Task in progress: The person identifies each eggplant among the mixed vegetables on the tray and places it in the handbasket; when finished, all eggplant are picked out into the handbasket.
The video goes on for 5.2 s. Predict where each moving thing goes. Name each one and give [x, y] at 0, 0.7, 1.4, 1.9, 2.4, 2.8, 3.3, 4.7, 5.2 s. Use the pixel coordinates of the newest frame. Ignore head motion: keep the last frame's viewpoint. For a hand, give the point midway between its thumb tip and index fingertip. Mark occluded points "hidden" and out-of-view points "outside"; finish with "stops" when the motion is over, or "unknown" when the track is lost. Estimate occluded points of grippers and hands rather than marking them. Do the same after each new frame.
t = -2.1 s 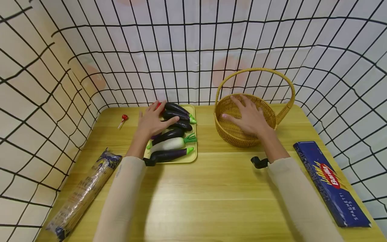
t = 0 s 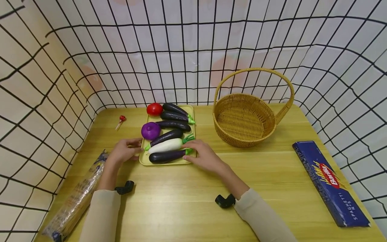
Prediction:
dark purple eggplant with green stem: [169, 157] [168, 157] [171, 152] [185, 143] [211, 129] [230, 118] [238, 111] stops
right hand: [185, 152] [180, 154] [184, 151] [197, 143] [223, 131] [242, 120] [248, 111] [248, 111] [231, 118]

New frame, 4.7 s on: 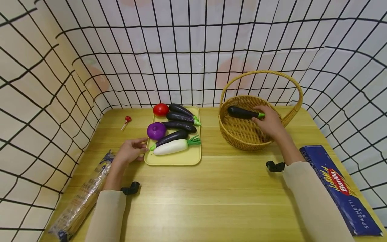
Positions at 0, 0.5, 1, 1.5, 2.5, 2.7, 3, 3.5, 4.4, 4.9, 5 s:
slim purple eggplant with green stem: [172, 137] [172, 137] [172, 137] [172, 137] [171, 137] [171, 138] [170, 139] [170, 139] [177, 136] [195, 127] [199, 125]
right hand: [254, 114] [237, 120] [211, 126] [198, 128] [185, 130] [184, 130] [183, 133] [182, 136] [190, 133] [209, 127] [214, 126]

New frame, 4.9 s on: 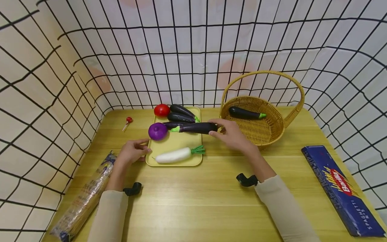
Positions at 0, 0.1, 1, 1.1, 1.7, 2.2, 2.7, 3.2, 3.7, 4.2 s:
slim purple eggplant with green stem: [197, 128] [202, 126] [243, 117] stops
right hand: [211, 127] [216, 127] [257, 119] [257, 119] [258, 119] [258, 120] [256, 116] [241, 118] [212, 124] [198, 128]

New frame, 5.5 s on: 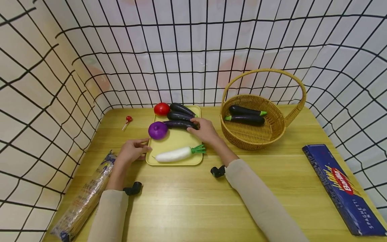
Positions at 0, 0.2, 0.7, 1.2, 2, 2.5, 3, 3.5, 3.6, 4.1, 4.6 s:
long purple eggplant with dark stem: [181, 124] [180, 124] [181, 125] [186, 123] [208, 118] [237, 118] [249, 119] [247, 123] [248, 123] [247, 126] [248, 127]
right hand: [192, 124] [191, 125] [192, 125] [199, 124] [224, 119] [253, 120] [265, 121] [262, 123] [262, 124] [261, 126] [254, 118]

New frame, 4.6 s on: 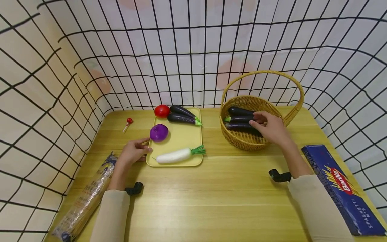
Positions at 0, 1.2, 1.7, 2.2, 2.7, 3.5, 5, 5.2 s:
dark purple eggplant with green stem: [183, 118] [183, 118] [183, 118] [183, 118] [182, 119] [182, 119] [233, 120] [240, 121]
right hand: [254, 119] [200, 121] [197, 122] [195, 120] [193, 121] [194, 121] [246, 122] [254, 124]

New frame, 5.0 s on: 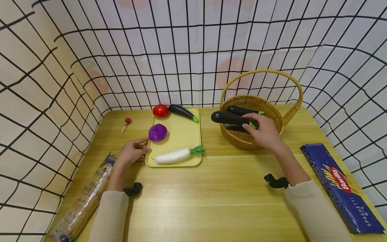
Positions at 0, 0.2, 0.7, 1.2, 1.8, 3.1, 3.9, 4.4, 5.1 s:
dark purple eggplant with green stem: [232, 119] [239, 120] [243, 128] [244, 133] stops
right hand: [245, 121] [253, 123] [256, 130] [255, 132] [246, 126] [200, 118] [194, 117] stops

